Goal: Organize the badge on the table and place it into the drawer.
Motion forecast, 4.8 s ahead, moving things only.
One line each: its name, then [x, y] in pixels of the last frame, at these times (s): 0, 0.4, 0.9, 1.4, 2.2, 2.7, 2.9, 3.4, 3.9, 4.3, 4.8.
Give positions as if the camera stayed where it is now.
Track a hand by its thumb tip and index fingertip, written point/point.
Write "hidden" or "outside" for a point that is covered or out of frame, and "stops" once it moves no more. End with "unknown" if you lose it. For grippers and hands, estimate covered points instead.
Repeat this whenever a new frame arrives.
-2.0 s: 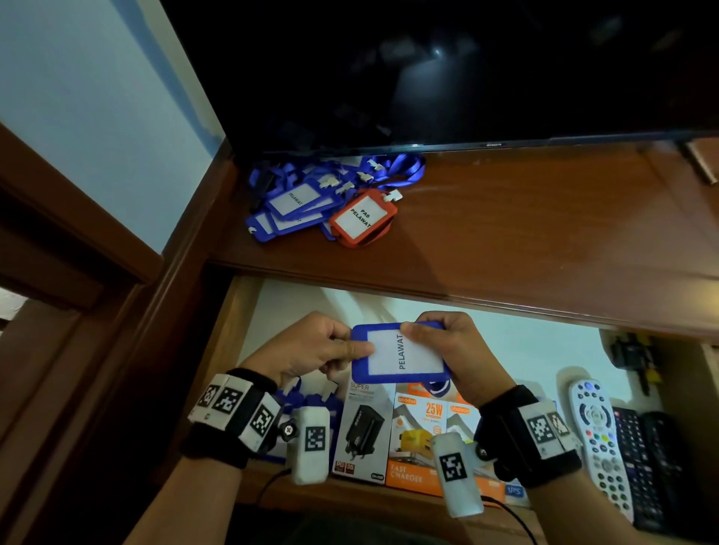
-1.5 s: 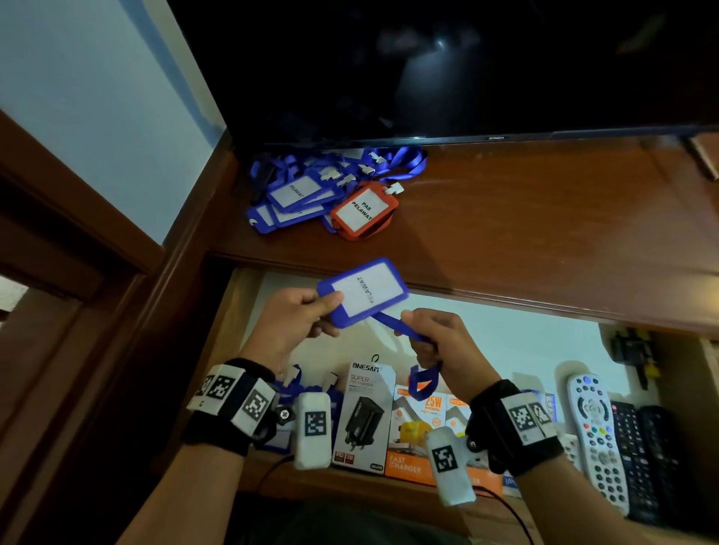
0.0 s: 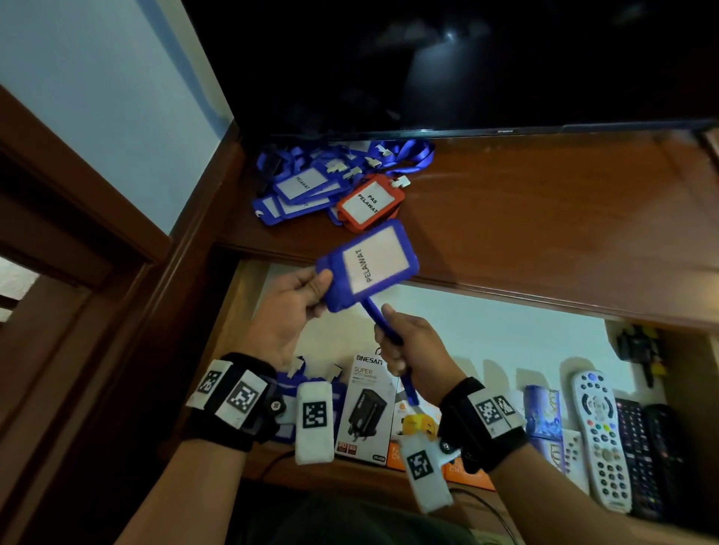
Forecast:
blue visitor badge with lanyard: [368, 265] [354, 265] [408, 364] [401, 311] [287, 313] [271, 395] [276, 401] [277, 405] [283, 400] [289, 394] [298, 386]
red visitor badge with lanyard: [370, 202] [370, 202] [370, 202] [370, 202] [370, 202] [367, 201] [369, 201] [380, 202] [383, 242] [402, 286] [375, 286]
left hand: [335, 271]/[348, 276] [325, 267]/[325, 290] [378, 338]/[377, 340] [359, 299]/[375, 295] [269, 305]/[264, 316] [287, 370]/[278, 369] [290, 374]/[285, 374] [292, 375]/[297, 356] [359, 265]/[365, 281] [390, 288]/[397, 278] [365, 287]/[374, 275]
right hand: [384, 307]/[381, 339] [372, 332]/[371, 352] [403, 311]/[411, 323] [385, 320]/[390, 327] [366, 300]/[355, 298] [358, 206]/[394, 211] [349, 197]/[398, 211] [372, 212]/[375, 211] [385, 263]/[379, 253] [445, 223]/[407, 234] [505, 245]/[490, 239]

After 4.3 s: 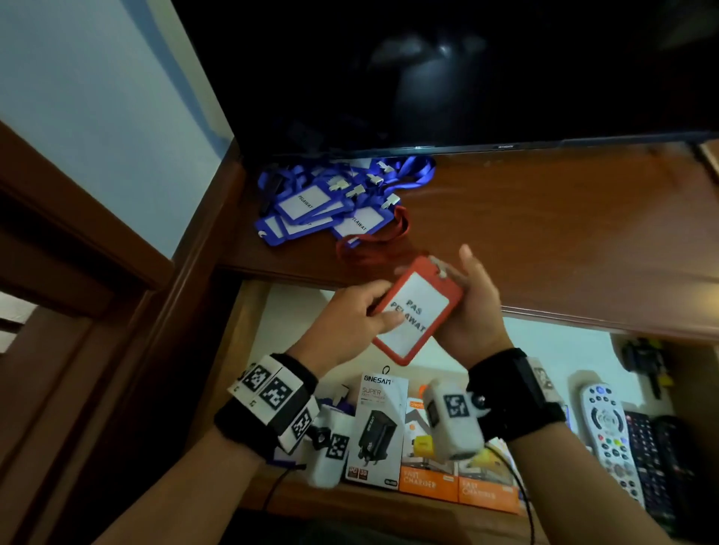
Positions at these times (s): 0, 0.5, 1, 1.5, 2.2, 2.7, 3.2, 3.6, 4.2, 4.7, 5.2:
red visitor badge with lanyard: [413, 310] [385, 310] [424, 312] [415, 345] [416, 373] [424, 382] [411, 394] [404, 368] [397, 327] [417, 404] [381, 321]
left hand: [401, 312]/[408, 301] [376, 311]/[385, 300] [408, 315]/[421, 300] [415, 319]/[417, 280] [416, 342]/[420, 339] [400, 360]/[409, 359] [389, 387]/[382, 381] [373, 359]/[378, 361] [371, 325]/[366, 329] [394, 376]/[402, 374] [351, 326]/[363, 320]
right hand: [455, 246]/[415, 256] [515, 265]/[499, 258] [475, 275]/[449, 302] [422, 339]/[407, 334] [419, 362]/[418, 371] [424, 361]/[427, 379] [407, 377]/[417, 386] [421, 365]/[416, 371] [394, 361]/[397, 381] [412, 348]/[430, 372] [382, 350]/[391, 367]

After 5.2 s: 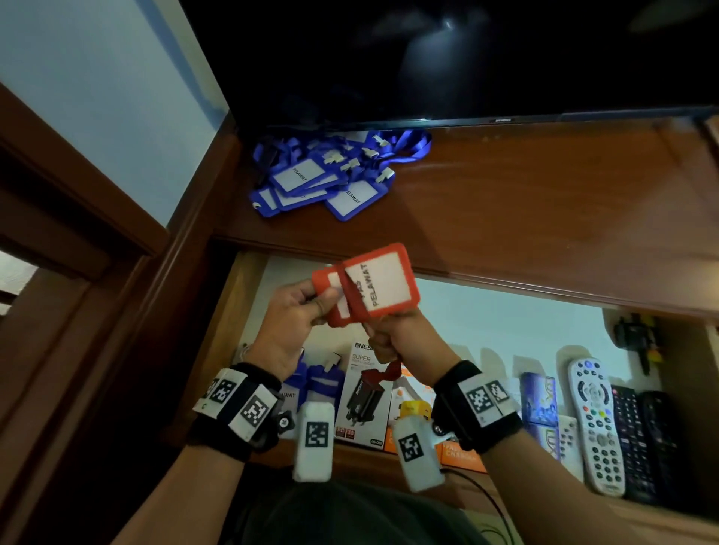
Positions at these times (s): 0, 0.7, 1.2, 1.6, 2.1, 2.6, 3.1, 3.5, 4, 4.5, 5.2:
red visitor badge with lanyard: [366, 285] [369, 345] [385, 349] [379, 333] [328, 335] [292, 394] [308, 401] [309, 397] [320, 388] stops
blue visitor badge with lanyard: [356, 198] [356, 198] [356, 198] [356, 198] [356, 198] [356, 198] [362, 205] [408, 234] [422, 260] [398, 317] [352, 293]
left hand: [337, 290]/[348, 284] [357, 328]/[362, 322] [357, 317]/[370, 314] [344, 315]/[363, 302] [308, 320]/[320, 314] [309, 367]/[302, 362] [326, 378]/[324, 371] [332, 363]/[333, 352] [334, 307]/[340, 310] [391, 325]/[392, 304] [340, 301]/[346, 278]
right hand: [367, 315]/[374, 329] [373, 330]/[386, 349] [378, 302]/[382, 325] [377, 308]/[362, 311] [356, 316]/[343, 320] [362, 241]/[362, 211] [350, 233]/[355, 217] [381, 236]/[419, 233] [391, 265]/[439, 233] [392, 290]/[408, 283] [502, 243]/[509, 219]

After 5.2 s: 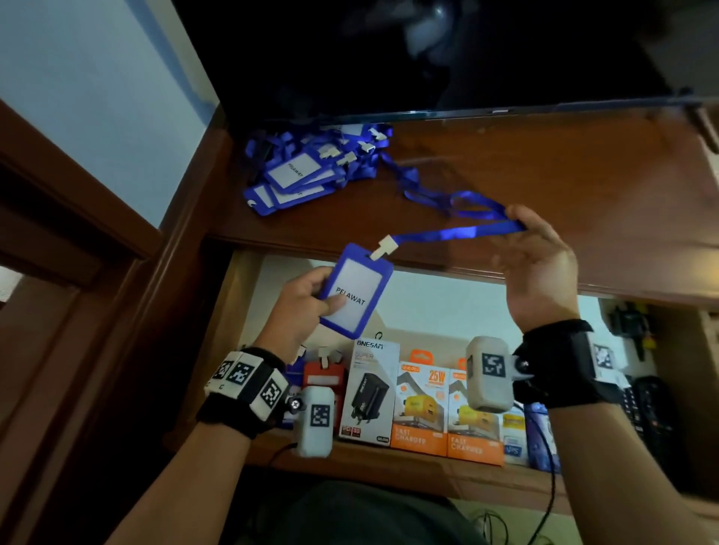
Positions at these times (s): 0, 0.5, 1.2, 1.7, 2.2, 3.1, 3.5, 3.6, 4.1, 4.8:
blue visitor badge with lanyard: [355, 291] [401, 313] [381, 304] [397, 314] [390, 366] [384, 322] [372, 309] [364, 293] [368, 287] [395, 373]
left hand: [344, 300]/[349, 276] [384, 318]/[397, 295] [370, 306]/[375, 293] [389, 314]/[374, 263] [378, 357]/[369, 336] [362, 316]/[360, 314] [346, 307]/[345, 304] [336, 296]/[337, 292] [347, 288]/[344, 283] [369, 347]/[377, 339]
right hand: [507, 238]/[512, 212] [438, 248]/[425, 255] [414, 278]/[412, 283] [410, 281]/[399, 289] [374, 323]/[393, 346] [393, 315]/[393, 321] [383, 318]/[390, 336] [377, 321]/[393, 344] [375, 324]/[372, 341] [383, 331]/[400, 351]

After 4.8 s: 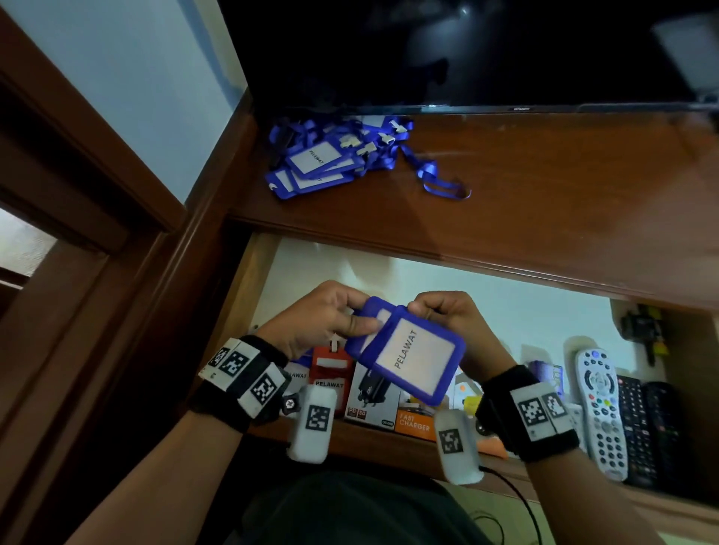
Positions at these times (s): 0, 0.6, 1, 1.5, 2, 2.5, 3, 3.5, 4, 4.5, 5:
blue visitor badge with lanyard: [407, 351] [374, 281] [376, 367] [385, 301] [336, 289] [279, 370] [281, 368] [281, 368] [293, 366] stops
blue visitor badge with lanyard: [316, 157] [316, 157] [316, 157] [316, 157] [316, 157] [316, 157] [316, 157] [311, 157] [366, 165] [398, 255] [399, 264]
left hand: [383, 325]/[390, 318] [349, 277]/[351, 274] [361, 339]/[353, 341] [353, 291]/[369, 274] [315, 288]/[326, 275] [292, 342]/[284, 342] [295, 347]/[290, 345] [299, 345]/[309, 325] [332, 256]/[336, 269] [392, 243]/[402, 237] [388, 251]/[405, 231]
right hand: [397, 311]/[412, 330] [374, 311]/[377, 336] [375, 312]/[385, 333] [369, 314]/[372, 310] [364, 313]/[358, 326] [367, 211]/[366, 226] [298, 178]/[318, 146] [295, 167]/[319, 151] [369, 180]/[360, 155] [435, 289]/[401, 244] [439, 181]/[394, 212]

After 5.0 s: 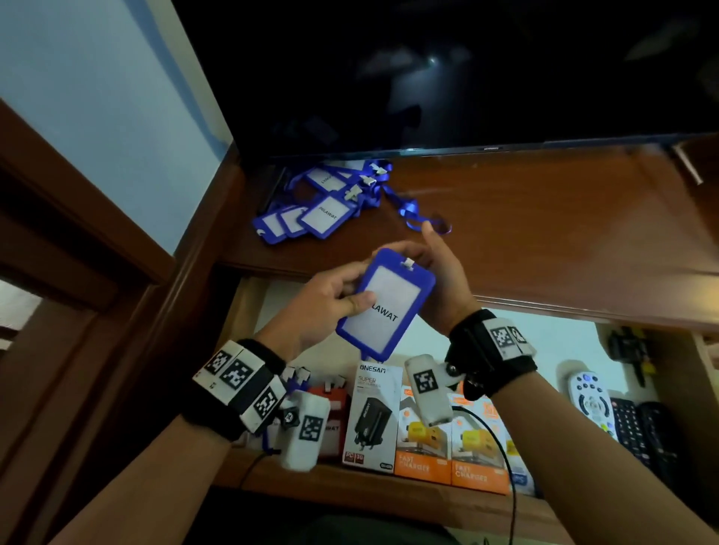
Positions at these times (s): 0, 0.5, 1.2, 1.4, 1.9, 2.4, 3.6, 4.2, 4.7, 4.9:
blue visitor badge with lanyard: [385, 306] [358, 285] [373, 345] [372, 353] [379, 358] [373, 370] [365, 428] [357, 320] [377, 422] [381, 432]
left hand: [373, 295]/[388, 275] [348, 284]/[349, 271] [362, 317]/[374, 320] [356, 324]/[371, 325] [362, 341]/[362, 332] [347, 374]/[352, 371] [344, 408]/[336, 404] [329, 331]/[336, 323] [353, 405]/[350, 404] [356, 415]/[362, 410]
right hand: [417, 225]/[378, 256] [387, 285]/[382, 308] [382, 354]/[376, 352] [384, 361]/[374, 358] [388, 353]/[385, 351] [376, 362]/[389, 369] [357, 383]/[377, 398] [359, 356]/[368, 385] [353, 395]/[377, 412] [362, 385]/[389, 403]

